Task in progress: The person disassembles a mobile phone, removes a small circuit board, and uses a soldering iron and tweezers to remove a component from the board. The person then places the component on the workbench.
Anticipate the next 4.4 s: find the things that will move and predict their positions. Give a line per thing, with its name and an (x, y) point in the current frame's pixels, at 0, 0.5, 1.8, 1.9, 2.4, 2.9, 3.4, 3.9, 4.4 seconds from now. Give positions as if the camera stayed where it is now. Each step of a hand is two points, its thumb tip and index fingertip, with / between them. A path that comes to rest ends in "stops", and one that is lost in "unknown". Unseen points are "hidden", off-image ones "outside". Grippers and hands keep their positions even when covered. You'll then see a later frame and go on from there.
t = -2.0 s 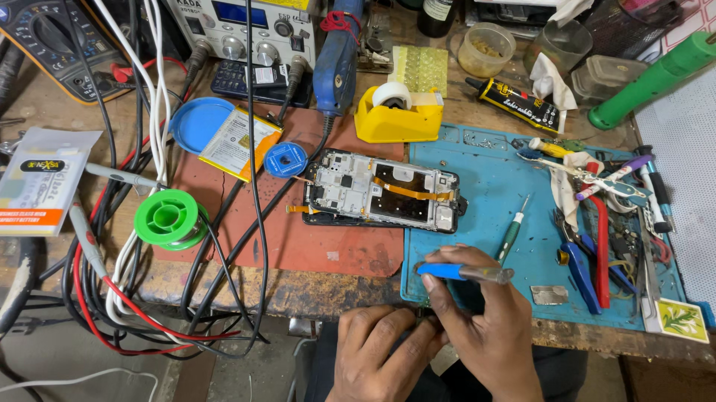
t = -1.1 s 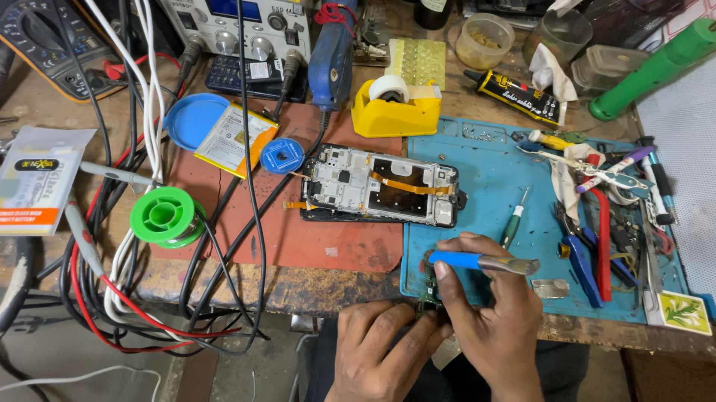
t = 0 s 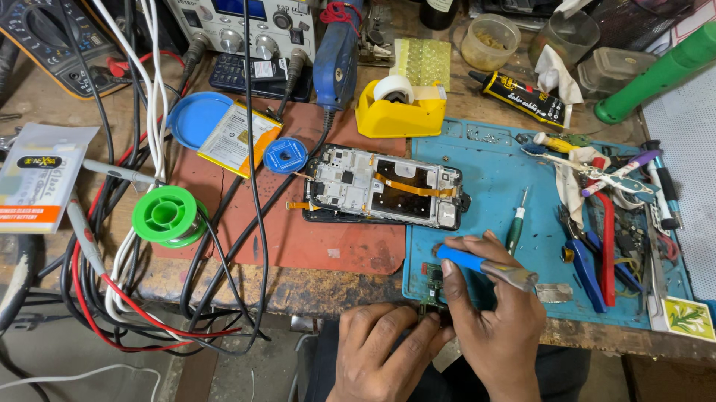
blue-handled metal brush: (484, 266) (480, 265) (483, 265) (485, 268) (483, 279) (484, 274) (569, 255) (498, 286) (492, 286)
right hand: (448, 268)/(467, 249) (447, 273)/(476, 256) (449, 272)/(475, 246) (446, 274)/(471, 245) (441, 286)/(465, 255) (440, 282)/(465, 249) (538, 265)/(556, 237) (448, 286)/(471, 260) (447, 285)/(468, 260)

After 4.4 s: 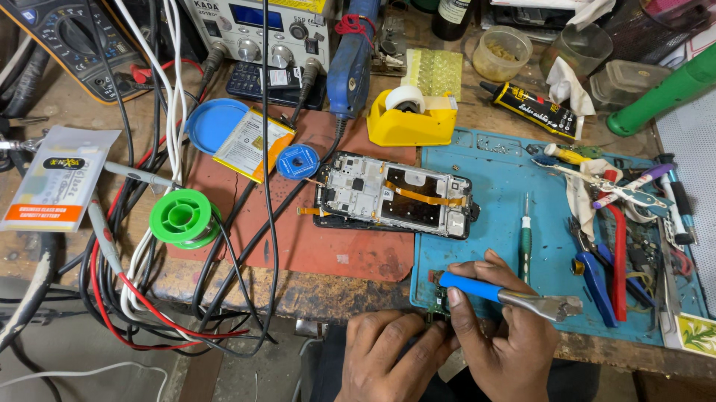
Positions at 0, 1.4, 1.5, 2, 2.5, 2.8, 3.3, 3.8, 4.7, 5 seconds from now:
blue-handled metal brush: (501, 295) (498, 271) (492, 270) (504, 268) (502, 278) (504, 275) (521, 271) (502, 280) (518, 243) (494, 250)
right hand: (456, 293)/(478, 268) (451, 281)/(478, 250) (450, 282)/(477, 252) (461, 280)/(489, 255) (457, 282)/(475, 252) (460, 284)/(480, 251) (471, 279)/(499, 249) (457, 280)/(481, 258) (505, 281)/(508, 248) (516, 280)/(536, 259)

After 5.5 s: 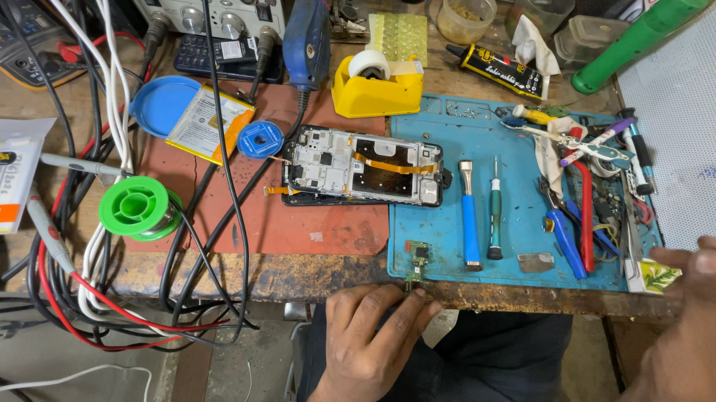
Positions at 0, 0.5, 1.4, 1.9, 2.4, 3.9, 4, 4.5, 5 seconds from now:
curved metal tweezers: (632, 238) (632, 238) (632, 238) (632, 230) hidden (454, 268) (453, 265) (448, 262) (459, 272)
matchbox with leaf print: (660, 277) (660, 277) (679, 263) (667, 271) (652, 280) (638, 274) stops
left hand: (434, 303)/(421, 292) (434, 307)/(421, 295) (435, 304)/(422, 290) (435, 307)/(422, 293) (434, 306)/(421, 294) (424, 297)/(408, 280) stops
right hand: (693, 256)/(693, 246) (604, 244)/(615, 231) (654, 240)/(673, 240) (637, 245)/(655, 247) (652, 260)/(666, 251) (438, 271)/(453, 250) (437, 270)/(451, 250) (435, 270)/(454, 252) (436, 276)/(457, 260)

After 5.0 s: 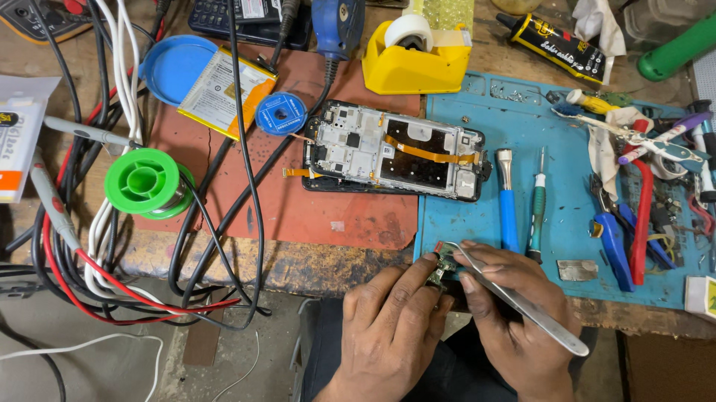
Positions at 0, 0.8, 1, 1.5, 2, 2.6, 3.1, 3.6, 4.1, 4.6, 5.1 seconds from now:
curved metal tweezers: (520, 304) (510, 297) (510, 297) (512, 301) (513, 281) (521, 291) (518, 289) (521, 281) (527, 279) (533, 279) (557, 288)
right hand: (464, 279)/(492, 265) (459, 275)/(483, 261) (458, 275)/(483, 261) (457, 275)/(469, 255) (462, 260)/(472, 245) (465, 273)/(474, 253) (462, 269)/(471, 251) (467, 263)/(479, 250) (475, 256)/(485, 245) (480, 253)/(491, 243) (497, 261)/(508, 256)

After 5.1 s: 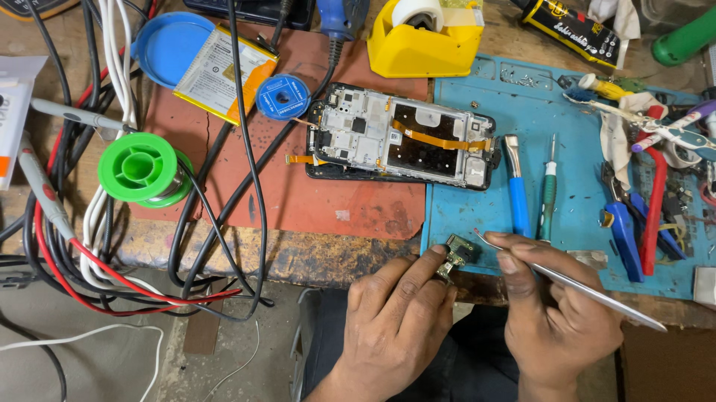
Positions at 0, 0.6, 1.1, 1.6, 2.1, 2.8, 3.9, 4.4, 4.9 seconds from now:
small green circuit board: (454, 256) (455, 258) (453, 255) (455, 260) (453, 251) (448, 271) (453, 268) stops
curved metal tweezers: (573, 284) (549, 369) (562, 365) (575, 336) (560, 317) (535, 309) (537, 296) (537, 286) (535, 281)
left hand: (450, 290)/(440, 282) (449, 292)/(441, 281) (448, 291)/(441, 279) (449, 296)/(443, 284) (464, 292)/(442, 250) (446, 295)/(437, 266) stops
right hand: (509, 254)/(521, 249) (508, 326)/(520, 320) (505, 332)/(525, 317) (528, 313)/(543, 291) (510, 281)/(529, 264) (493, 285)/(511, 267) (486, 272)/(507, 262) (486, 266)/(504, 256) (484, 264)/(501, 256)

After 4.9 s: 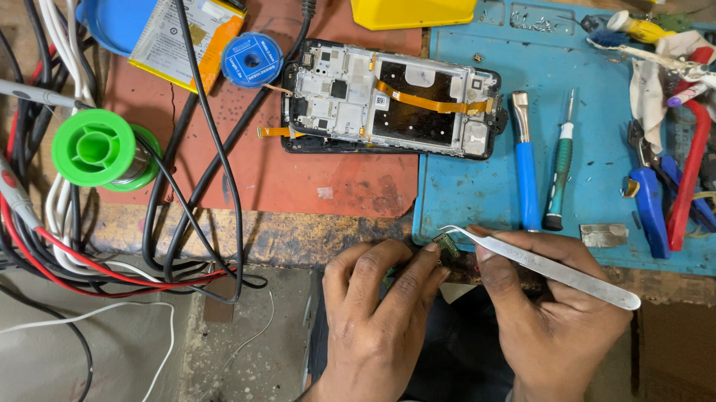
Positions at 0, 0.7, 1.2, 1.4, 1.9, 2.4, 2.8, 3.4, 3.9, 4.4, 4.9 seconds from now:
small green circuit board: (445, 248) (447, 255) (446, 250) (445, 250) (436, 263) (418, 284) (403, 290) (413, 283) (417, 287) (421, 291) (422, 296)
curved metal tweezers: (544, 266) (542, 278) (530, 277) (532, 276) (561, 288) (585, 332) (556, 334) (577, 342) (567, 328) (545, 322) (570, 318)
left hand: (438, 277)/(434, 246) (435, 281)/(429, 248) (431, 285)/(432, 246) (432, 284)/(431, 245) (428, 286)/(430, 241) (438, 310)/(420, 227) (437, 306)/(413, 228) (444, 289)/(443, 258) (447, 289)/(445, 251) (452, 290)/(445, 249) (453, 295)/(450, 258)
right hand: (485, 246)/(506, 238) (483, 253)/(506, 245) (471, 252)/(490, 245) (475, 250)/(494, 246) (510, 256)/(541, 250) (553, 298)/(562, 279) (483, 307)/(527, 286) (477, 291)/(566, 296) (469, 280)/(565, 276) (471, 278)/(537, 270) (475, 284)/(534, 249)

